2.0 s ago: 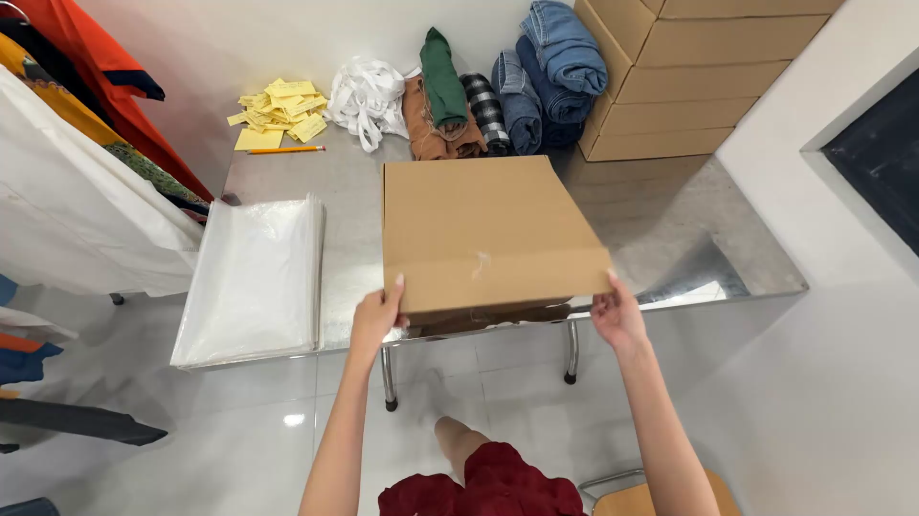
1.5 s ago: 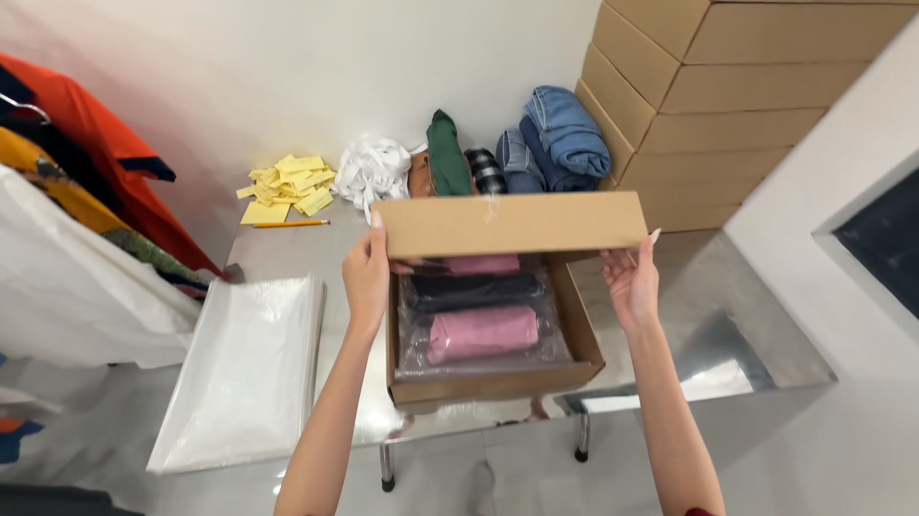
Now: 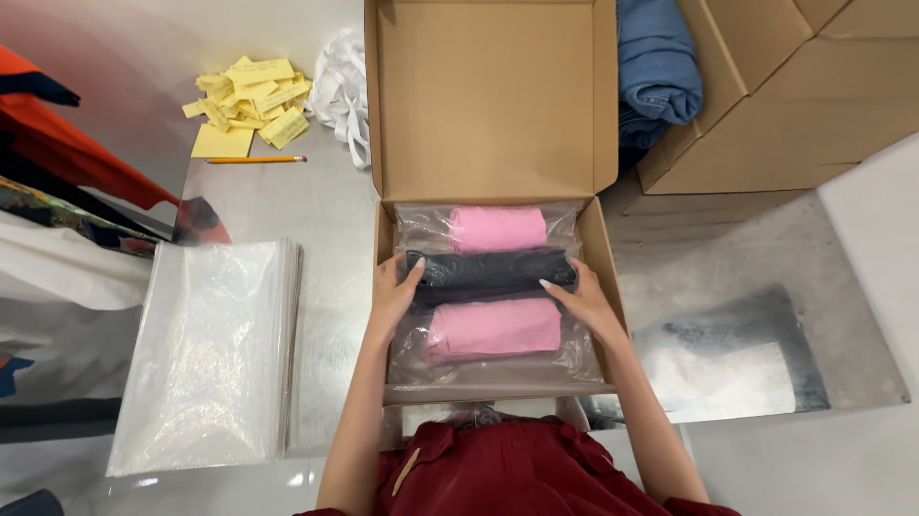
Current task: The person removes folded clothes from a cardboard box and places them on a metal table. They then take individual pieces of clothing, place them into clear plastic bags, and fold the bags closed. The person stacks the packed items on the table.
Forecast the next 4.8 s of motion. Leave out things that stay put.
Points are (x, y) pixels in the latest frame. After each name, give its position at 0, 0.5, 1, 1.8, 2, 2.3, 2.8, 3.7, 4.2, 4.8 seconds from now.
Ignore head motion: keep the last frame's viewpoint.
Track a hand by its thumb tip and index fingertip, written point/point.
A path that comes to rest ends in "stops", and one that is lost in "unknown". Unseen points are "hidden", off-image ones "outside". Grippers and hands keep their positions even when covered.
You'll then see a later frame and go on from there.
rolled light pink garment: (494, 328) (494, 328) (487, 333) (544, 274) (612, 282) (697, 290) (679, 273) (697, 275) stops
clear plastic bag: (495, 344) (495, 344) (490, 348) (499, 288) (571, 296) (656, 293) (700, 293) (716, 301) stops
left hand: (425, 261)/(405, 256) (435, 279)/(400, 276) (433, 279)/(400, 271) (351, 279)/(387, 277) (446, 267)/(441, 255) (641, 278)/(621, 243) (709, 259)/(673, 237) (672, 273)/(670, 269) (445, 302)/(417, 307) (437, 306)/(428, 313)
right hand: (539, 287)/(570, 259) (542, 275)/(580, 259) (498, 363)/(476, 309) (521, 294)/(560, 251) (595, 289)/(626, 260) (708, 275)/(703, 275) (778, 281)/(757, 272) (790, 270)/(770, 257) (523, 310)/(511, 258) (501, 300)/(501, 263)

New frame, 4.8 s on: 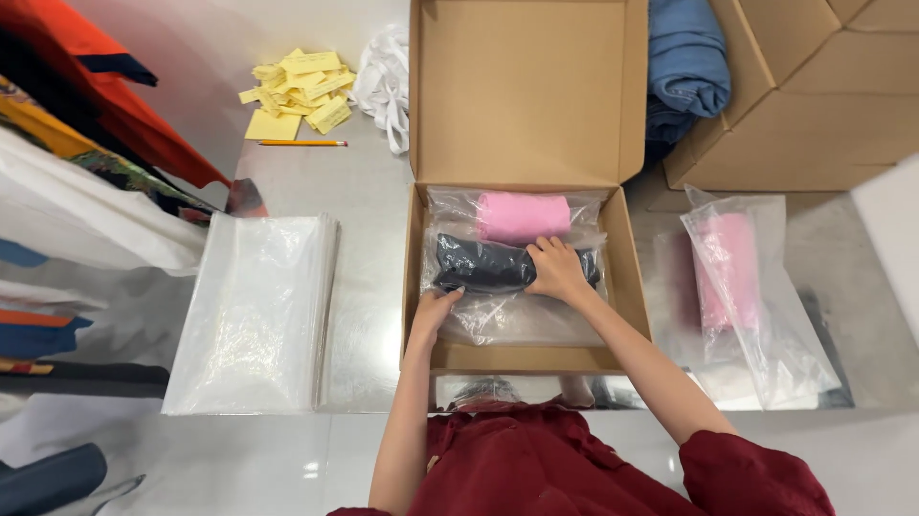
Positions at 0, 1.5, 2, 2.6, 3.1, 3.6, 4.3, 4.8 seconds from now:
rolled black garment in clear bag: (514, 265) (832, 295) (834, 302) (834, 287) stops
short pink roll in clear bag: (521, 216) (521, 216) (521, 216) (530, 224) (519, 227) (530, 243) outside (891, 301)
left hand: (465, 291)/(455, 299) (779, 295)/(775, 290) (716, 272)/(719, 278) (499, 274)/(494, 273) (470, 264)/(462, 278) (507, 254)/(497, 260) (798, 249)/(799, 256) (803, 262)/(808, 269)
right hand: (528, 290)/(530, 254) (833, 310)/(865, 301) (816, 273)/(846, 250) (545, 281)/(534, 237) (513, 259)/(514, 201) (511, 253)/(547, 229) outside (869, 287)/(912, 284)

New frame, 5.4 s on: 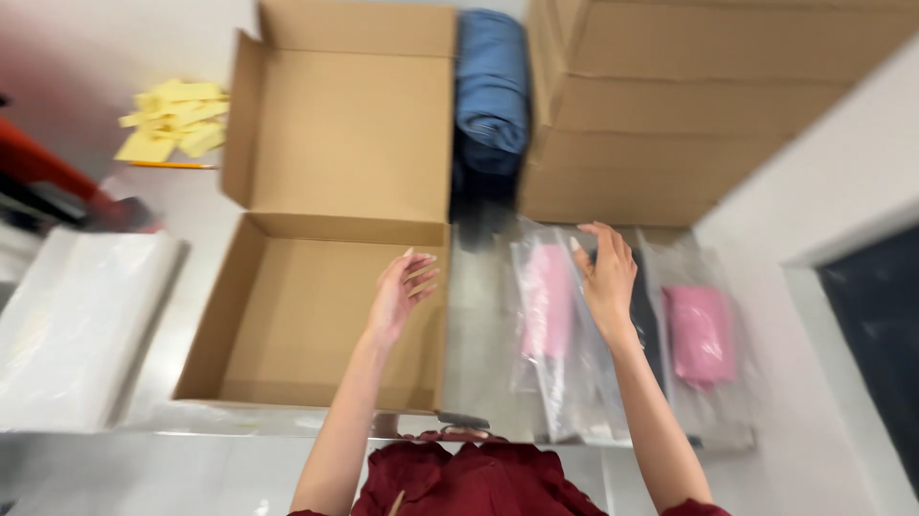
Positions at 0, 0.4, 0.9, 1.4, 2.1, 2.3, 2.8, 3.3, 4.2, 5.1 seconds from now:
brown cardboard box: (342, 222) (342, 222) (341, 220) (327, 226) (240, 385) (258, 380) (303, 354) (301, 353) (318, 322) (280, 183)
left hand: (410, 253)/(424, 256) (236, 205)/(236, 209) (245, 135)/(254, 153) (224, 186)/(219, 168) (116, 401)/(69, 329) (157, 473)/(115, 383) (181, 461)/(195, 403) (179, 467)/(193, 405) (244, 410)/(229, 359) (186, 250)/(228, 239)
right hand: (575, 247)/(583, 230) (463, 205)/(492, 193) (435, 186)/(453, 182) (395, 208)/(434, 191) (413, 389)/(438, 356) (435, 438)/(414, 410) (442, 461)/(419, 416) (447, 451)/(423, 415) (402, 400)/(419, 353) (469, 296)/(479, 273)

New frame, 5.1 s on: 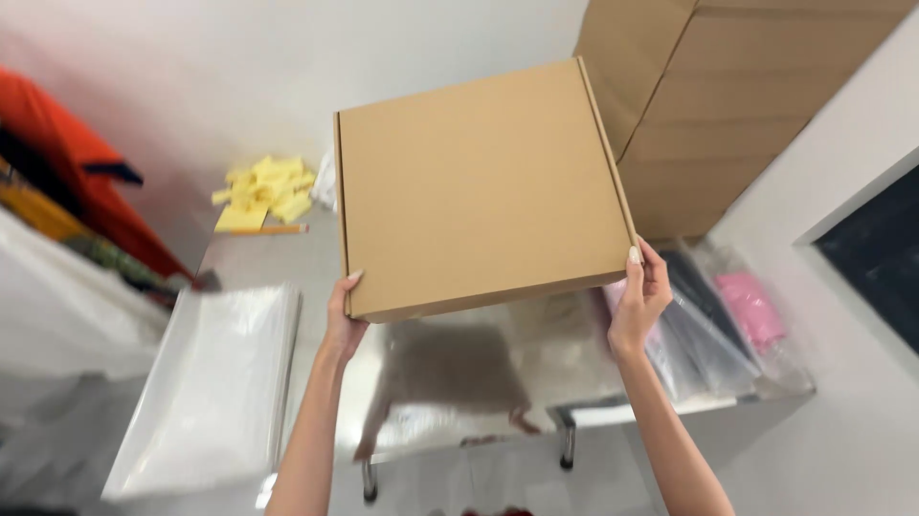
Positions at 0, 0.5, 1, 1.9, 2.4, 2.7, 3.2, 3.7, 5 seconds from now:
brown cardboard box: (481, 196) outside outside outside outside hidden hidden hidden hidden
rolled light pink garment: (632, 315) (632, 315) (632, 315) (632, 315) (632, 315) (632, 315) (632, 315) (607, 310) (386, 341)
clear plastic bag: (658, 337) (658, 337) (658, 337) (658, 337) (658, 337) (658, 337) (658, 337) (620, 329) (405, 345)
left hand: (356, 273)/(372, 268) (428, 22)/(456, 36) outside outside (754, 30)/(719, 19) (678, 200)/(675, 199) (650, 318)/(618, 299) (600, 322)/(577, 325) (355, 390)/(348, 403)
right hand: (636, 256)/(636, 241) (851, 17)/outside outside (820, 10)/outside (903, 73)/outside (882, 222)/(893, 208) (749, 340)/(752, 333) (679, 343)/(682, 336) (445, 340)/(436, 329)

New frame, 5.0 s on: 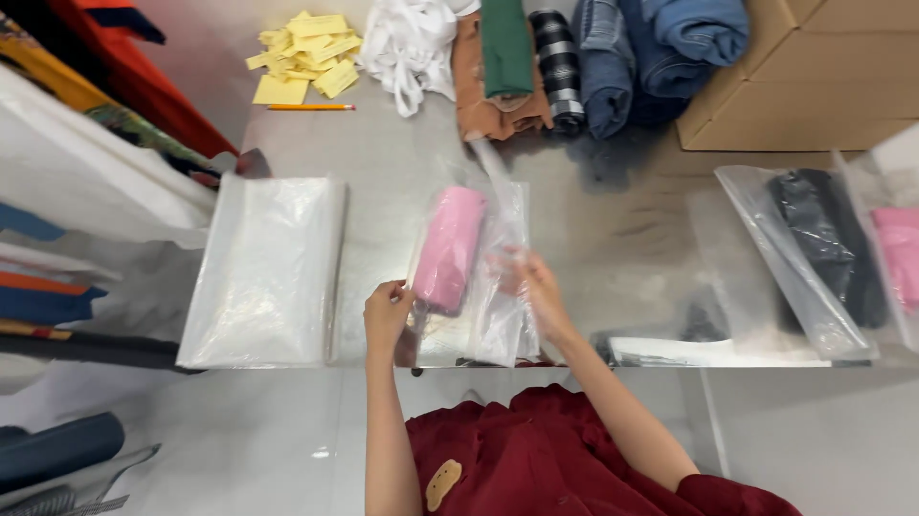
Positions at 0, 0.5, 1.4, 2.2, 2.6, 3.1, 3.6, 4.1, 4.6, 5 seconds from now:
rolled light pink garment: (448, 249) (433, 249) (433, 249) (433, 249) (433, 249) (433, 249) (433, 249) (448, 247) (628, 285) (723, 288)
clear plastic bag: (471, 258) (514, 267) (521, 264) (507, 266) (515, 262) (526, 265) (534, 262) (538, 262) (538, 275) (529, 277)
left hand: (414, 296)/(407, 307) (486, 286)/(478, 259) (534, 284)/(523, 281) (559, 287)/(553, 290) (558, 275)/(557, 285) (556, 270)/(566, 274) (402, 264)/(401, 259) (417, 280)/(420, 264) (449, 282)/(423, 268) (468, 274)/(435, 258)
right hand: (517, 257)/(507, 242) (637, 298)/(655, 286) (609, 295)/(606, 300) (553, 287)/(547, 267) (546, 296)/(555, 281) (519, 271)/(508, 252) (451, 260)/(453, 244) (435, 252)/(457, 242) (619, 288)/(628, 282) (701, 309)/(751, 295)

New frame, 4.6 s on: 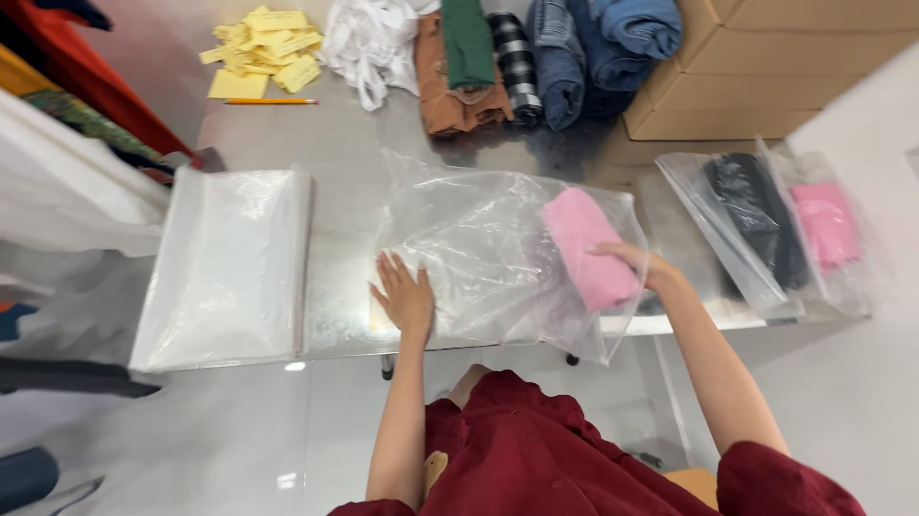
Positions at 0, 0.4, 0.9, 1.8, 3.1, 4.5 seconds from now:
rolled light pink garment: (590, 248) (671, 254) (580, 182) (515, 17) stops
clear plastic bag: (505, 258) (497, 261) (483, 263) (483, 263) (507, 252) (504, 260)
left hand: (421, 265)/(394, 254) (439, 257)/(406, 244) (592, 188)/(567, 190) (507, 51)/(504, 56) (408, 203)/(391, 203) (427, 191)/(405, 179)
right hand: (582, 253)/(589, 253) (655, 277)/(695, 261) (588, 187)/(608, 184) (526, 48)/(536, 44) (513, 213)/(521, 190) (528, 184)/(533, 160)

